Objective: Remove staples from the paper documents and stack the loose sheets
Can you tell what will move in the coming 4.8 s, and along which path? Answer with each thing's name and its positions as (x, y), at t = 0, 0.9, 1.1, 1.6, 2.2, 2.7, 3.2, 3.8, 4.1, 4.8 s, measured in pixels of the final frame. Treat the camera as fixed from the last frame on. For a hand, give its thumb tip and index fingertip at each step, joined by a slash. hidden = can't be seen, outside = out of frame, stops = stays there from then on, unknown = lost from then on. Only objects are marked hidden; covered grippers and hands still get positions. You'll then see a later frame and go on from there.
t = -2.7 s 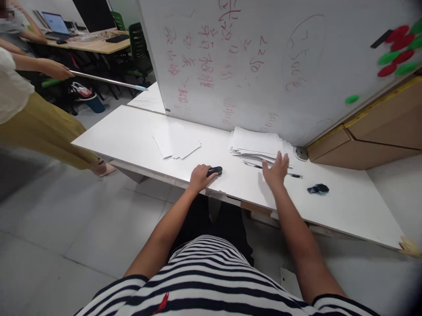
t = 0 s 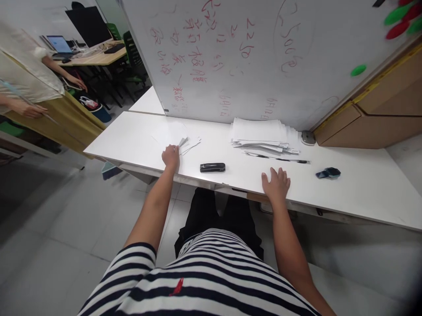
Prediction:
set of white paper sheets: (178, 141) (174, 136) (210, 136) (253, 174) (247, 174) (243, 176) (253, 179) (247, 182) (248, 184) (242, 183)
left hand: (177, 147)/(177, 147) (172, 134)/(168, 129) (209, 151)/(209, 145) (220, 167)/(218, 167) (227, 174)/(227, 167) (226, 174)/(227, 171) (225, 173)/(227, 169) (218, 172)/(216, 166) (218, 172)/(216, 166) (222, 168)/(221, 163)
right hand: (265, 174)/(272, 169) (264, 174)/(271, 169) (257, 176)/(259, 167) (271, 186)/(268, 179) (263, 179)/(264, 173) (259, 185)/(258, 182) (269, 190)/(267, 189) (265, 191)/(263, 189) (266, 193)/(263, 191) (259, 191)/(256, 190)

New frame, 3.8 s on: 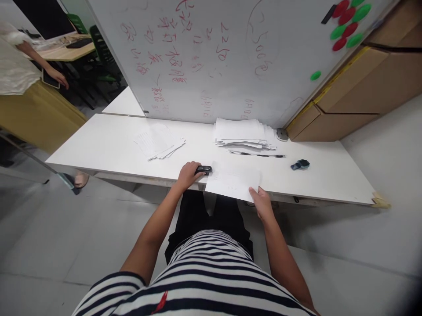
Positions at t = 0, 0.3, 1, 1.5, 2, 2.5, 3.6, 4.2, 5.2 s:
set of white paper sheets: (233, 180) (234, 182) (227, 182) (227, 182) (228, 182) (232, 184) (236, 183) (238, 159) (239, 130)
left hand: (204, 173)/(202, 167) (204, 173)/(202, 167) (208, 168)/(207, 164) (221, 164)/(218, 158) (216, 167)/(215, 158) (204, 170)/(201, 165) (204, 170)/(200, 165) (204, 169)/(201, 164) (205, 167)/(200, 154)
right hand: (250, 187)/(247, 185) (250, 189)/(248, 187) (244, 187)/(241, 187) (244, 189)/(241, 186) (244, 189)/(242, 186) (251, 190)/(248, 186) (254, 190)/(252, 185) (255, 163)/(254, 161) (241, 165)/(246, 159)

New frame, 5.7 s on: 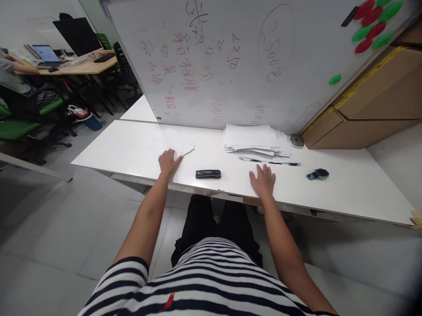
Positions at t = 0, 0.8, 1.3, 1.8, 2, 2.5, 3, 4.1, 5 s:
set of white paper sheets: (173, 143) (177, 147) (180, 150) (174, 164) (170, 156) (171, 163) (174, 161) (248, 185) (247, 182)
left hand: (181, 158)/(175, 152) (176, 155)/(175, 156) (174, 151)/(175, 151) (181, 157)/(176, 157) (167, 143)/(164, 145) (178, 158)/(175, 156) (175, 156)/(174, 156) (216, 172)/(216, 173) (226, 182)/(225, 179)

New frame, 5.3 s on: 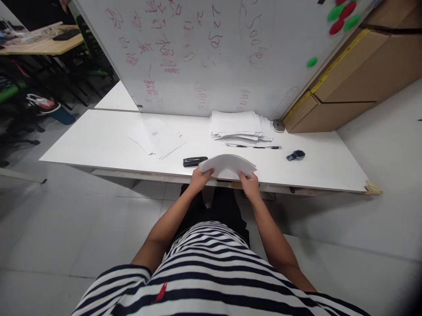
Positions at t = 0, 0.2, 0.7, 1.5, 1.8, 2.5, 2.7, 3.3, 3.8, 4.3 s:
set of white paper sheets: (228, 165) (229, 163) (236, 164) (227, 174) (225, 174) (226, 174) (224, 174) (230, 174) (237, 178) (235, 176)
left hand: (214, 170)/(211, 169) (214, 170)/(212, 169) (212, 170)/(209, 162) (201, 166)/(197, 161) (199, 154)/(199, 154) (216, 152)/(212, 147) (213, 147)/(210, 147) (205, 163)/(199, 159) stops
right hand: (239, 172)/(238, 170) (239, 173)/(238, 172) (247, 174)/(245, 173) (241, 183)/(239, 182) (239, 182)/(238, 181) (240, 180)/(238, 179) (238, 181)/(237, 181) (244, 180)/(244, 177) (256, 181)/(255, 176) (253, 180)/(252, 177)

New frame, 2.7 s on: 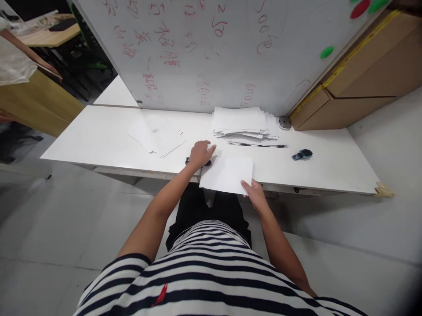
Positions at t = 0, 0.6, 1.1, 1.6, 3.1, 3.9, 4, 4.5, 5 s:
set of white paper sheets: (227, 173) (232, 173) (240, 177) (238, 175) (240, 119) (240, 119) hidden hidden hidden
set of white paper sheets: hidden hidden hidden hidden hidden (161, 138) (161, 138) (164, 134) (182, 145)
left hand: (216, 145)/(213, 145) (207, 161)/(201, 157) (204, 158)/(200, 155) (204, 159)/(200, 155) (207, 158)/(200, 156) (177, 146)/(163, 135) (174, 146)/(160, 135) (162, 145)/(159, 138) (182, 158)/(178, 155)
right hand: (241, 180)/(240, 180) (247, 180)/(247, 176) (261, 181)/(259, 176) (257, 181)/(256, 176) (250, 157)/(258, 150) (250, 158)/(256, 151) (250, 158)/(256, 152) (251, 158)/(257, 152) (250, 157)/(252, 151)

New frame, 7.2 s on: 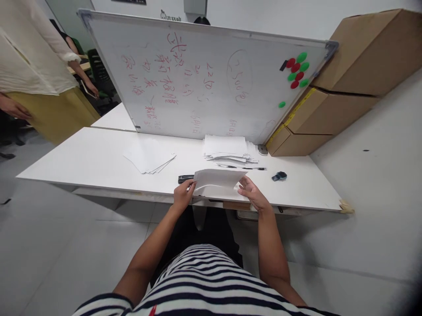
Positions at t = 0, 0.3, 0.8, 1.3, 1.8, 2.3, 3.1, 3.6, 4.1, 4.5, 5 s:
set of white paper sheets: (218, 183) (217, 183) (215, 183) (216, 187) (222, 186) (222, 189) (214, 190) (216, 193) (214, 191) stops
left hand: (195, 183)/(196, 182) (195, 184)/(196, 181) (201, 185)/(202, 183) (200, 188)/(200, 188) (202, 190)/(204, 184) (196, 182)/(192, 177) (196, 184)/(195, 178) (209, 170)/(204, 167) (206, 167)/(204, 166) (196, 183)/(195, 178) (194, 177)/(193, 179)
right hand: (238, 189)/(237, 174) (232, 181)/(231, 178) (227, 188)/(226, 187) (229, 194)/(228, 192) (232, 199)/(233, 196) (238, 199)/(237, 195) (229, 198)/(227, 196) (227, 201)/(226, 200) (226, 201)/(225, 199) (230, 196)/(229, 194) (229, 195)/(229, 194)

